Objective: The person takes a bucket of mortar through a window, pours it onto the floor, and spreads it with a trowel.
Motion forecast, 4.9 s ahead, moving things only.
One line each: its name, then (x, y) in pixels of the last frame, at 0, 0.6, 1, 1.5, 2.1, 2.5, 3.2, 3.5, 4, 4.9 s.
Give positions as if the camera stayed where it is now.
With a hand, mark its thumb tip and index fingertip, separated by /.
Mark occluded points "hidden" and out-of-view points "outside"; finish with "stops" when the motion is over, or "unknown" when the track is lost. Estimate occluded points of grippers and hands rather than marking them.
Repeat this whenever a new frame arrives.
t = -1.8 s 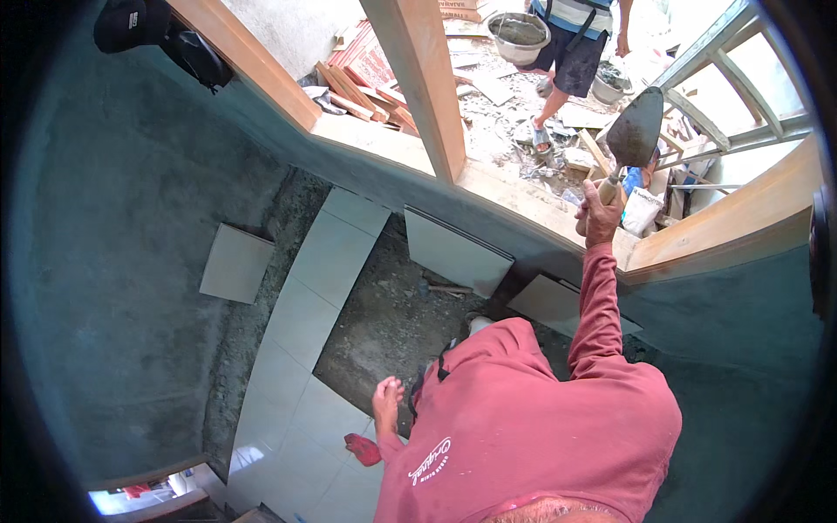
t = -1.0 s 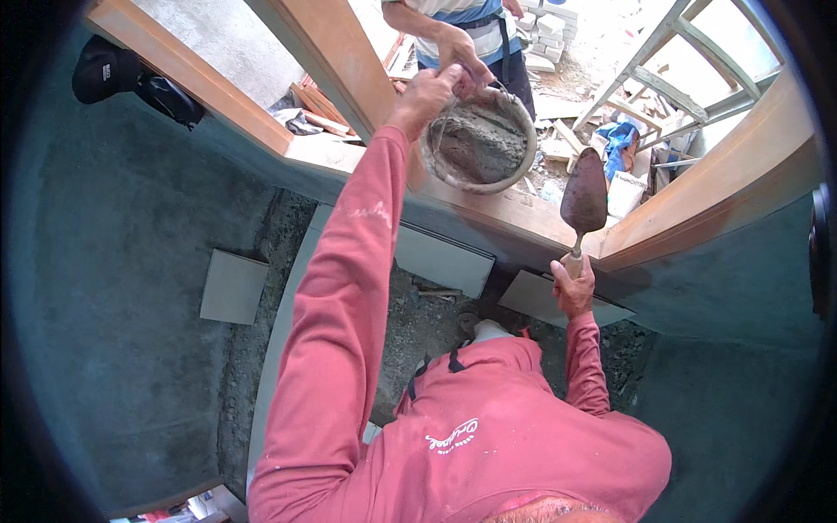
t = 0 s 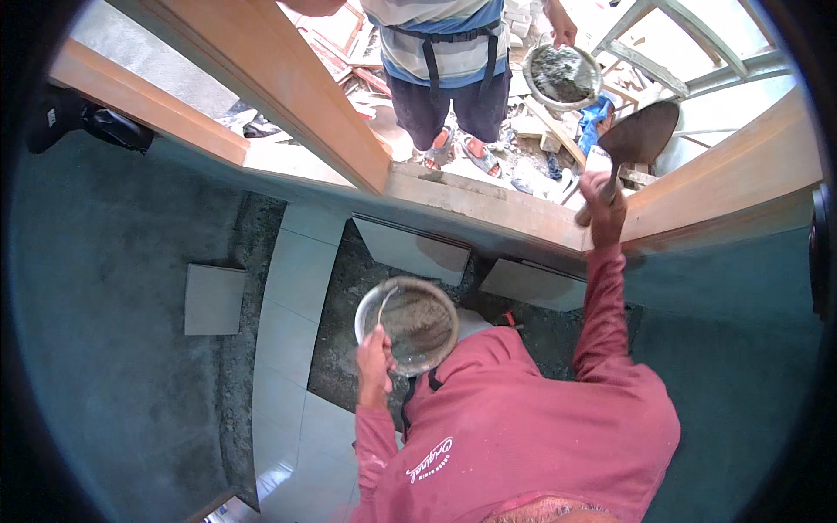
steel trowel with wooden handle: (633, 144) (571, 22) (413, 162) (344, 407) (393, 390) (421, 444) (423, 474) (417, 504) (469, 505) (465, 426)
mortar-stained plastic bucket: (407, 326) (425, 444) (490, 456) (537, 460) (501, 476) (471, 457) (456, 452) (440, 463) (516, 464) (488, 415)
mortar-stained plastic bucket: (562, 76) (493, 187) (425, 340) (378, 459) (403, 415) stops
left hand: (376, 325)/(385, 344) (415, 460)/(422, 456) (488, 480)/(494, 477) (546, 486)/(549, 482) (509, 497)/(510, 496) (462, 521)/(464, 522) (450, 501)/(459, 498) (468, 502)/(468, 496) (526, 491)/(526, 485) (488, 469)/(484, 469)
right hand: (585, 181)/(593, 185) (570, 86)/(563, 83) (424, 212)/(437, 189) (361, 419)/(366, 410) (412, 399)/(415, 392) (427, 447)/(436, 442) (427, 476)/(434, 472) (420, 504)/(421, 500) (481, 501)/(480, 496) (480, 437)/(471, 428)

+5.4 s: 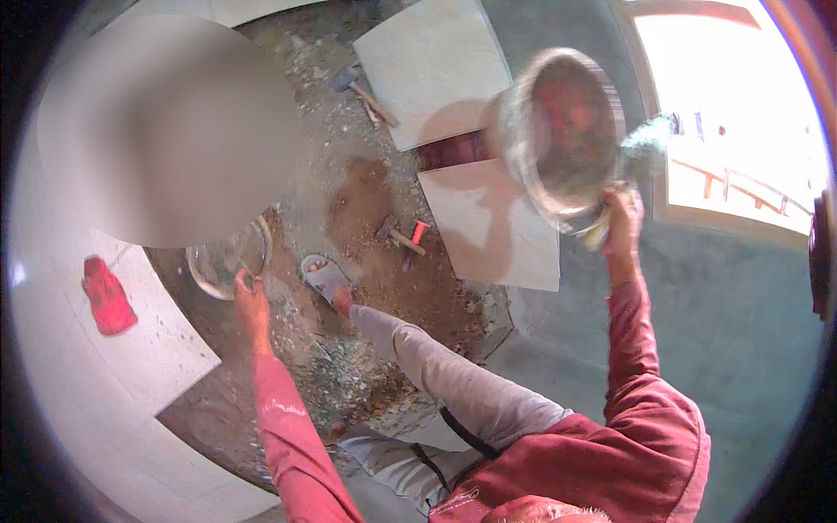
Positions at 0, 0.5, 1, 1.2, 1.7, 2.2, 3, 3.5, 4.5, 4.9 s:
steel trowel with wooden handle: (641, 144) (710, 182) (703, 229) (550, 231) (291, 355) (269, 377) (237, 410) (217, 498) (394, 190) (302, 253)
mortar-stained plastic bucket: (560, 137) (678, 118) (679, 116) (343, 205) (343, 205) (343, 205) (343, 205) (343, 205) (343, 205) (261, 265)
mortar-stained plastic bucket: (229, 259) (219, 273) (234, 254) (250, 298) (328, 457) (294, 462) (257, 445) (247, 512) (258, 481) (218, 390)
left hand: (256, 278)/(243, 271) (222, 272)/(230, 275) (218, 275)/(233, 286) (237, 320)/(255, 328) (358, 487)/(378, 486) (297, 487)/(299, 491) (256, 460)/(257, 450) (271, 486)/(269, 477) (275, 502)/(267, 510) (233, 424)/(224, 428)
right hand: (610, 193)/(613, 185) (717, 170)/(712, 163) (670, 234)/(665, 243) (537, 274)/(535, 275) (313, 370)/(312, 374) (311, 393)/(313, 399) (256, 425)/(253, 417) (232, 512)/(226, 507) (398, 217)/(403, 214) (355, 285)/(341, 264)

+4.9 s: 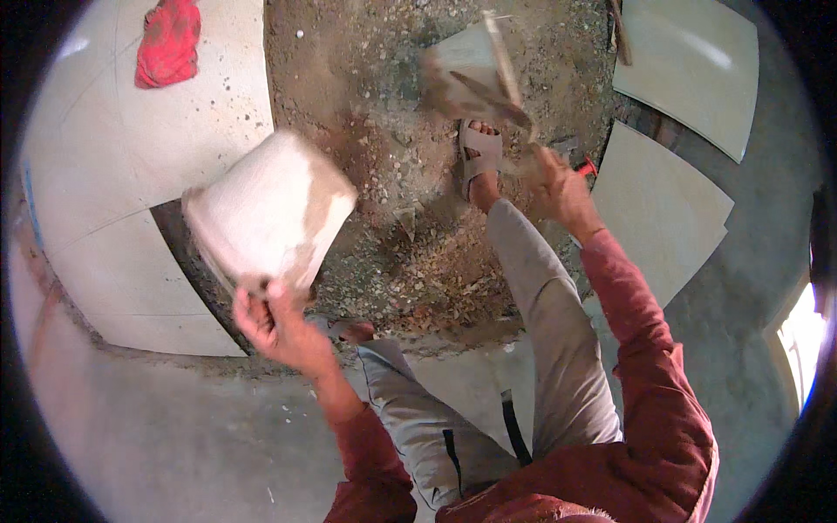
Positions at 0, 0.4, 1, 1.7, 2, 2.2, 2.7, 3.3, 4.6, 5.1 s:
steel trowel with wooden handle: (497, 102) (485, 177) (587, 151) (566, 102) (722, 246) (793, 329) (799, 322) (797, 320) hidden (303, 519)
mortar-stained plastic bucket: (471, 72) (563, 44) (563, 44) (525, 117) (792, 298) hidden hidden hidden hidden hidden
mortar-stained plastic bucket: (271, 220) outside (441, 92) (466, 113) (676, 217) (795, 268) hidden hidden hidden hidden
left hand: (269, 287)/(246, 284) (508, 74)/(515, 23) (442, 170)/(454, 156) (360, 372)/(352, 359) (369, 393)/(358, 380) (385, 370)/(372, 348) (347, 360)/(337, 334) (411, 384)/(393, 357) outside/(588, 522) (404, 489)/(389, 479)
right hand: (538, 181)/(540, 147) (510, 220)/(506, 183) (569, 202)/(570, 194) (519, 151)/(538, 135) (691, 283)/(688, 270) (779, 337)/(774, 329) (810, 308)/(806, 306) (807, 306)/(802, 299) (722, 493)/(700, 489) unknown

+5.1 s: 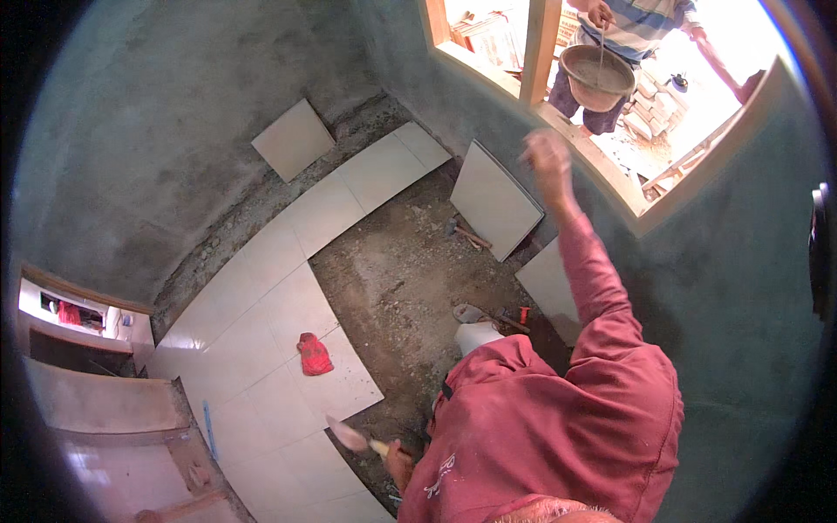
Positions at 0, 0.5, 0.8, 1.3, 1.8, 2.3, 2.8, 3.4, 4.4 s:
steel trowel with wooden handle: (353, 438) (436, 468) (411, 452) (451, 422) (466, 414) (410, 443) (373, 413) (407, 435) (353, 422)
plastic bucket of wet mortar: (598, 77) (590, 123) (493, 217) (387, 365) (387, 373) (391, 363) stops
left hand: (396, 442)/(395, 443) (455, 451)/(461, 453) (446, 434)/(448, 432) (492, 405)/(490, 406) (492, 403)/(491, 399) (439, 437)/(441, 439) (438, 456)/(441, 455) (422, 452)/(418, 451) (425, 464)/(420, 464)
right hand: (535, 144)/(530, 147) (593, 66)/(597, 71) (525, 124)/(532, 136) (398, 320)/(408, 326) (392, 358)/(397, 358) (426, 454)/(429, 448) (394, 414)/(391, 405) (413, 421)/(405, 419) (370, 418)/(361, 413)

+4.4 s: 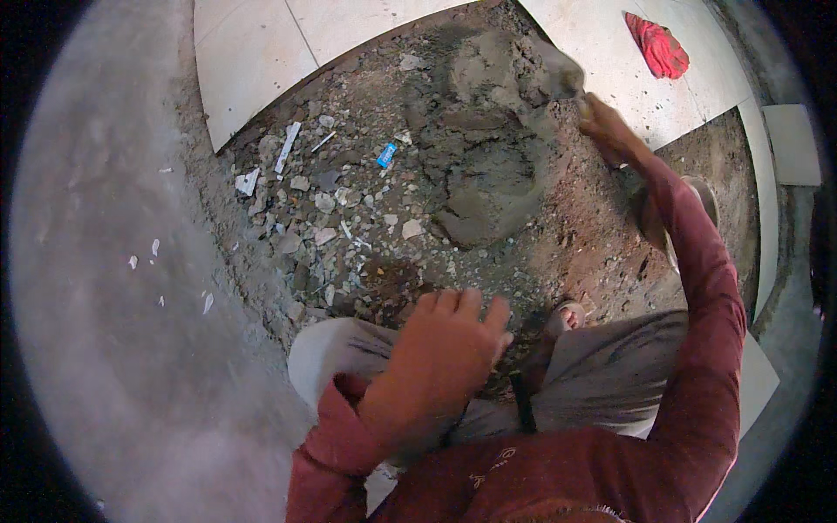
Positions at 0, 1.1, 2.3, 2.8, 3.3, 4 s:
steel trowel with wooden handle: (562, 72) (485, 114) (547, 114) (492, 242) (559, 174) (607, 177)
left hand: (500, 339)/(491, 310) (491, 301)/(481, 269) (462, 327)/(451, 292) (444, 285)/(427, 261) (482, 307)/(471, 279) (404, 323)/(390, 289)
right hand: (578, 122)/(581, 99) (541, 142)/(547, 128) (598, 170)/(593, 142) (526, 269)/(529, 255) (576, 211)/(574, 214) (610, 226)/(606, 232)

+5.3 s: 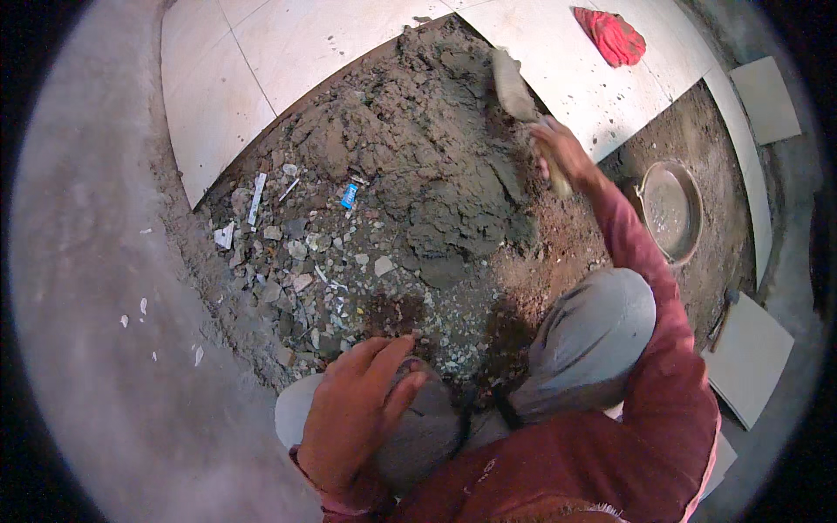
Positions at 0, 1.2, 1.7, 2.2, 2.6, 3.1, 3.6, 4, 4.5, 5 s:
steel trowel with wooden handle: (515, 92) (475, 29) (480, 208) (401, 103) (462, 142) (363, 129) (411, 87) (329, 131) (433, 49) (350, 73)
left hand: (417, 381)/(403, 341) (427, 382)/(413, 340) (287, 51)/(279, 31) unknown
right hand: (534, 124)/(529, 131) (485, 29)/(486, 45) (550, 202)/(541, 187) (425, 128)/(433, 119) (467, 151)/(460, 167) (419, 141)/(423, 132) (426, 92)/(427, 110) (358, 149)/(370, 147) (446, 76)/(452, 74) (382, 90)/(384, 89)

